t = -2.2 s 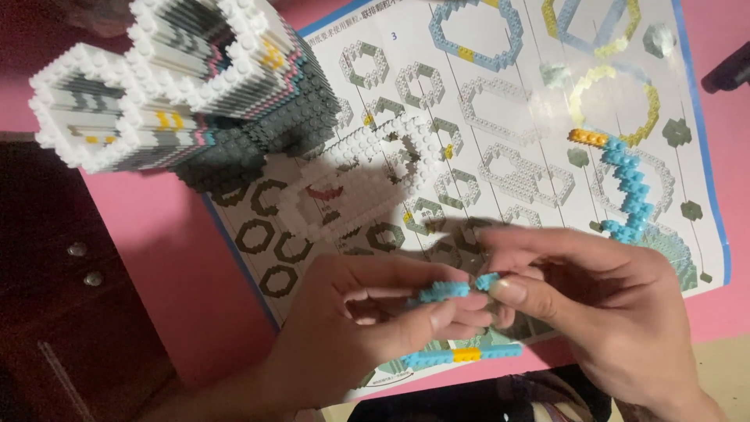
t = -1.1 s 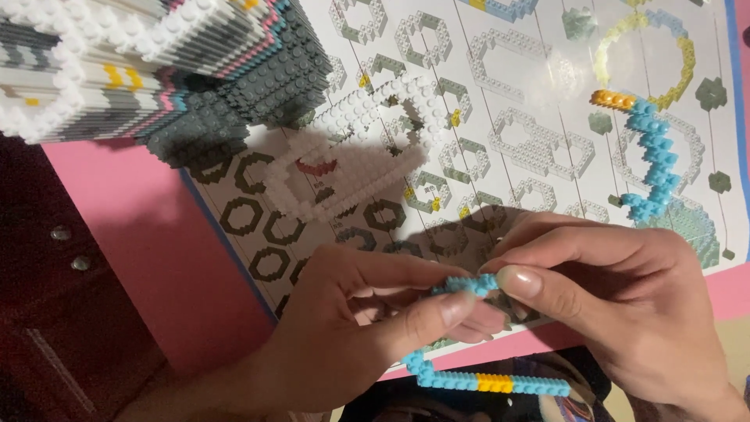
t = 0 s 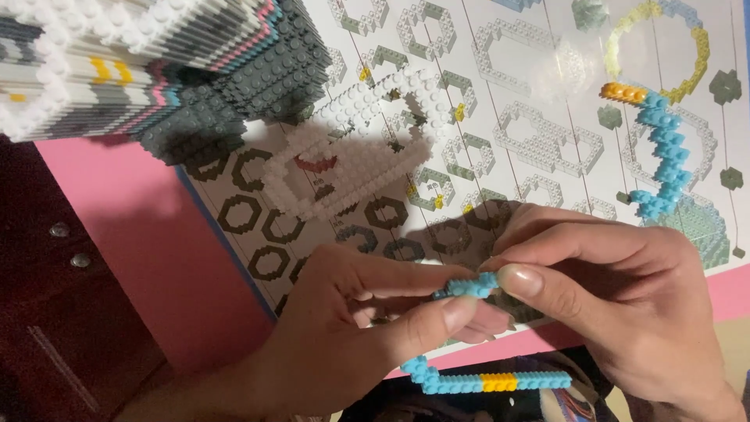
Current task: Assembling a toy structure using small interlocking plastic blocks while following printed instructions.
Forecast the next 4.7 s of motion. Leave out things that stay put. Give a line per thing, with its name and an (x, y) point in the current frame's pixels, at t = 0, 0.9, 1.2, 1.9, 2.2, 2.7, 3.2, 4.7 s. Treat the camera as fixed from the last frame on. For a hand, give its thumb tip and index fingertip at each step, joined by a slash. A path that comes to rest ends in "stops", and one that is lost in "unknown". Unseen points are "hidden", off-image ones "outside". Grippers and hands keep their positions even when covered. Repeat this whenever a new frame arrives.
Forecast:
curved blue block assembly with yellow band: (429, 380) (425, 374) (425, 366) (450, 346) (445, 344) (438, 358) (459, 325) (435, 311)
short yellow block strip: (623, 93) (623, 93) (623, 93) (623, 93) (623, 93) (623, 93) (623, 93) (544, 251)
left hand: (469, 308)/(500, 295) (466, 307)/(492, 292) (470, 304)/(493, 294) (473, 306)/(487, 288) (466, 305)/(481, 298) (472, 300)/(491, 286) (476, 303)/(486, 277) (450, 247)/(473, 233)
right hand: (505, 271)/(488, 266) (497, 277)/(479, 267) (493, 277)/(475, 265) (489, 282)/(475, 279) (495, 278)/(475, 268) (502, 308)/(505, 263) (492, 283)/(475, 268) (555, 255)/(552, 249)

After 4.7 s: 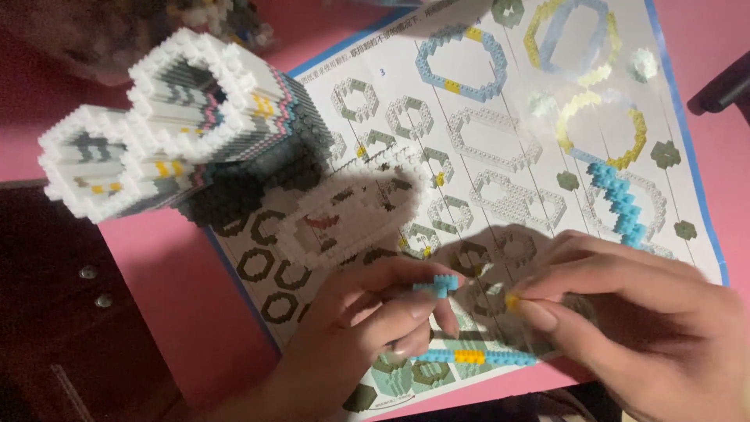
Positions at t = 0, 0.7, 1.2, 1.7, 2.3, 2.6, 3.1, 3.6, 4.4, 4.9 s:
curved blue block assembly with yellow band: (424, 355) (402, 387) (401, 388) (400, 392) (403, 391) (401, 389) (405, 377) (405, 372) (416, 363) (413, 359)
short yellow block strip: (513, 302) (464, 301) (461, 304) (465, 305) (469, 306) (466, 305) (457, 300) (465, 286) (488, 278) (483, 276)
left hand: (436, 297)/(456, 284) (430, 296)/(452, 327) (430, 295)/(455, 327) (431, 299)/(453, 333) (432, 299)/(457, 325) (430, 299)/(455, 328) (428, 298)/(446, 335) (430, 292)/(456, 313) (443, 302)/(459, 327) (438, 299)/(459, 307)
right hand: (522, 307)/(520, 301) (478, 306)/(472, 296) (476, 306)/(467, 294) (476, 306)/(469, 293) (482, 305)/(476, 295) (479, 305)/(473, 295) (470, 301)/(464, 297) (478, 291)/(474, 286) (487, 371)/(482, 285) (495, 303)/(510, 260)

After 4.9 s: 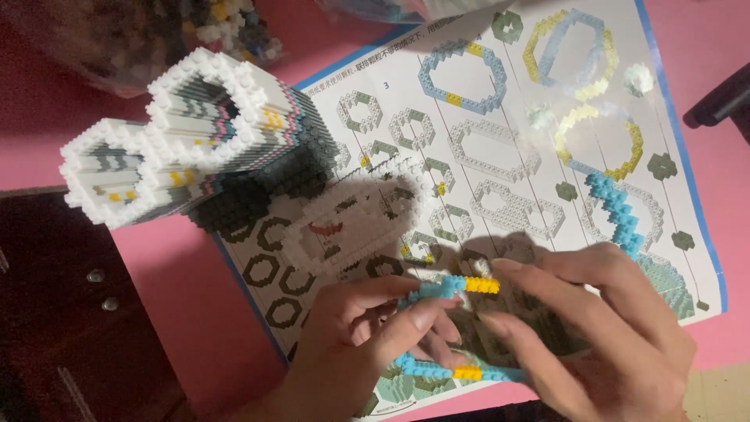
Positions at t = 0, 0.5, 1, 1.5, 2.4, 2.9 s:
curved blue block assembly with yellow band: (412, 366) (402, 379) (401, 375) (402, 371) (404, 372) (410, 370)
short yellow block strip: (482, 285) (465, 323) (456, 310) (455, 310) (457, 309) (456, 299)
short light blue block strip: hidden (602, 180) (602, 180) (602, 180) (546, 277) (513, 334)
left hand: (438, 307)/(458, 315) (451, 314)/(463, 318) (438, 298)/(458, 304) (436, 300)/(457, 307) (439, 303)/(455, 307) (430, 303)/(463, 297)
right hand: (493, 312)/(508, 270) (482, 352)/(489, 320) (586, 189)/(617, 160) (570, 188)/(644, 151) (600, 180)/(610, 170) (506, 358)/(509, 330)

